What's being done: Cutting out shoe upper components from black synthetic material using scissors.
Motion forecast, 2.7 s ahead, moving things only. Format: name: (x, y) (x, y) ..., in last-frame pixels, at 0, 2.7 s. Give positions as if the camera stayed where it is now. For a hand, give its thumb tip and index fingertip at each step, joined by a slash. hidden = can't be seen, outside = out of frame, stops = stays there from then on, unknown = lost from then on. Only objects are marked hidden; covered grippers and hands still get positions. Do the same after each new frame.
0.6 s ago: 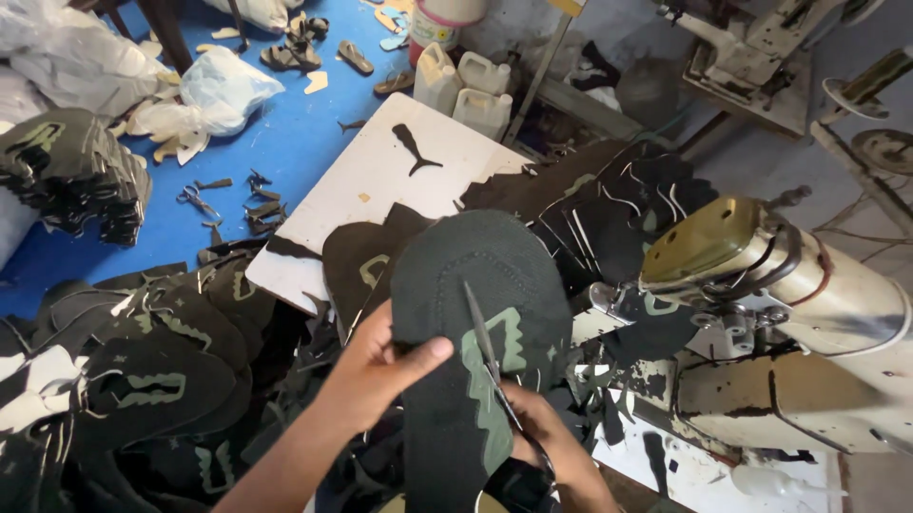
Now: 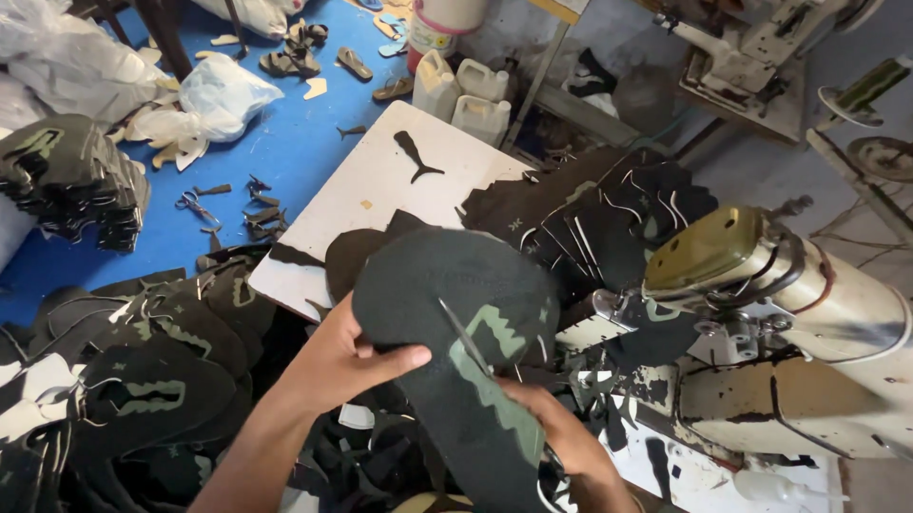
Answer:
metal scissors: (492, 378) (502, 428)
black shoe upper with green trim: (471, 349) (548, 362)
left hand: (421, 353)/(421, 293) (456, 377)/(456, 339)
right hand: (513, 431)/(500, 387) outside/(481, 476)

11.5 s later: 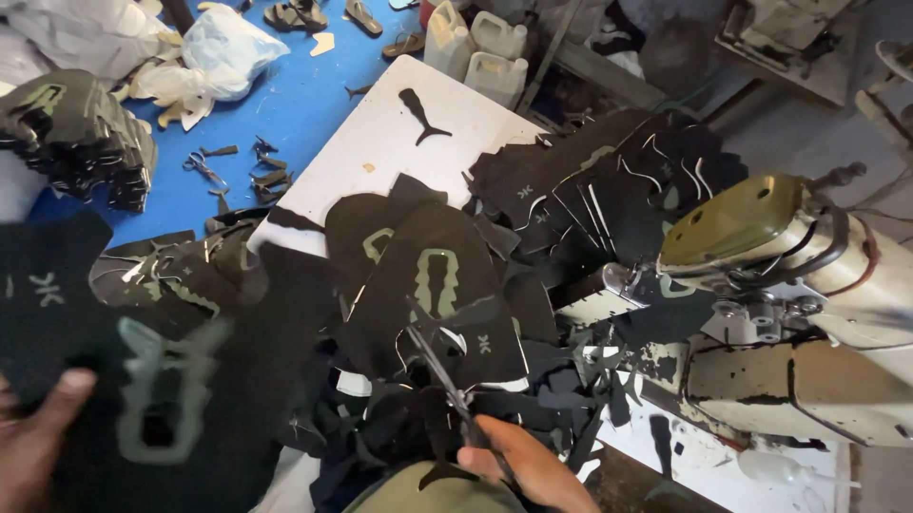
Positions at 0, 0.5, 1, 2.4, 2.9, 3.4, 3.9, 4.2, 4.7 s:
metal scissors: (456, 399) (508, 406) (505, 407) hidden hidden (529, 373) (509, 395) (500, 399) (487, 397)
black shoe upper with green trim: (435, 285) (435, 285) (460, 326) (419, 298) (428, 300) (446, 330) (454, 313) stops
left hand: (131, 383)/(109, 354) (390, 300)/(334, 259) (419, 330)/(410, 293) (453, 385)/(452, 373) (454, 384)/(453, 360) (464, 405)/(462, 388) (433, 368)/(425, 338) (421, 345)/(418, 309) (418, 335)/(420, 296)
right hand: (460, 448)/(466, 451) (503, 435)/(496, 449) (489, 436)/(493, 440) unknown

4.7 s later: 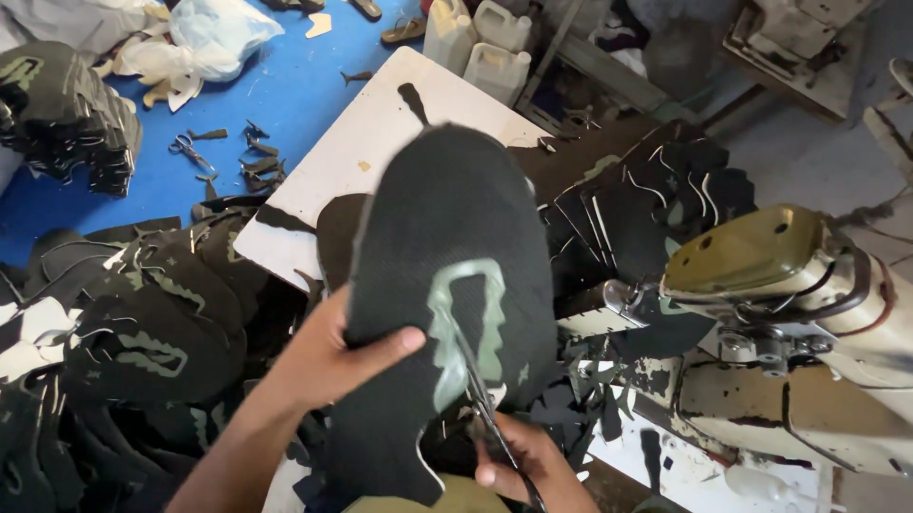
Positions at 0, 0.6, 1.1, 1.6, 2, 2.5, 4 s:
metal scissors: (482, 399) (488, 397) (500, 392) (495, 394) (495, 393) (508, 375) (515, 362)
black shoe upper with green trim: (456, 316) (471, 332) (467, 321) (471, 331) (476, 345) (484, 337) (512, 339)
left hand: (416, 338)/(418, 296) (429, 355)/(432, 308) (440, 361)/(442, 318) (434, 335)/(437, 284) (442, 356)/(449, 309) (460, 363)/(459, 313) (443, 313)/(455, 260)
right hand: (481, 465)/(471, 439) (478, 456)/(477, 440) (478, 450)/(480, 446) (486, 453)/(492, 459) (483, 452)/(468, 422) (497, 454)/(467, 386) (507, 408)/(492, 337)

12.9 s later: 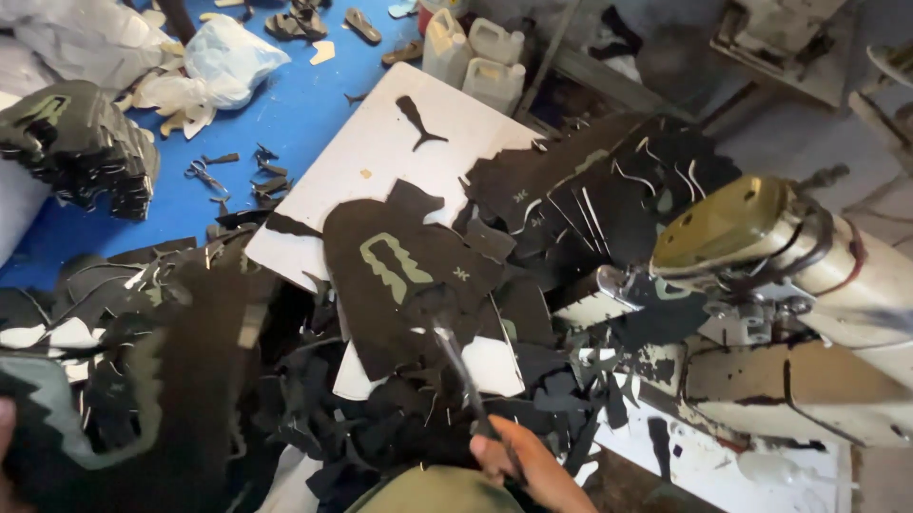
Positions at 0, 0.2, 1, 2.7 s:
metal scissors: (471, 392) (491, 389) (523, 377) hidden
black shoe upper with green trim: (398, 271) (398, 271) (401, 227) (415, 277)
right hand: (476, 440)/(482, 449) (485, 428)/(492, 442) (517, 430)/(509, 424) unknown

